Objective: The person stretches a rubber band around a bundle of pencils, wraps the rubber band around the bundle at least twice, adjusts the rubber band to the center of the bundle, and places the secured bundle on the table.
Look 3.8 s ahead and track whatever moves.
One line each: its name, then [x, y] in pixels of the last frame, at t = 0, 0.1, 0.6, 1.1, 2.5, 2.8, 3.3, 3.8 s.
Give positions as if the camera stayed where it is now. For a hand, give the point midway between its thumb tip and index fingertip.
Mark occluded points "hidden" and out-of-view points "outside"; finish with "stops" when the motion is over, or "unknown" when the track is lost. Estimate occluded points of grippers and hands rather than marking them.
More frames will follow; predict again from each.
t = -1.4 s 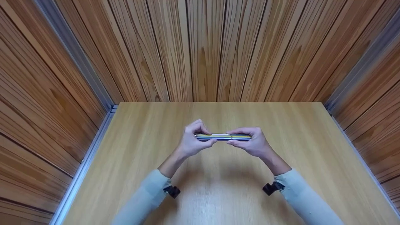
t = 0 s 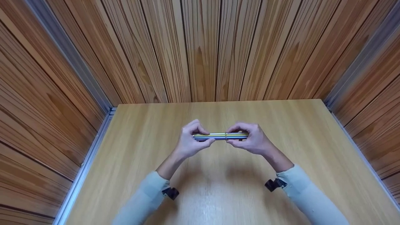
rubber-banded bundle of colored pencils: [220, 136] [220, 136] [222, 137] [221, 137] [221, 129] [220, 126] [218, 136] [217, 144]
left hand: [214, 138] [214, 138] [218, 138] [214, 139] [213, 130] [213, 128] [210, 137] [209, 146]
right hand: [230, 138] [230, 138] [230, 138] [230, 138] [232, 131] [231, 128] [229, 137] [227, 145]

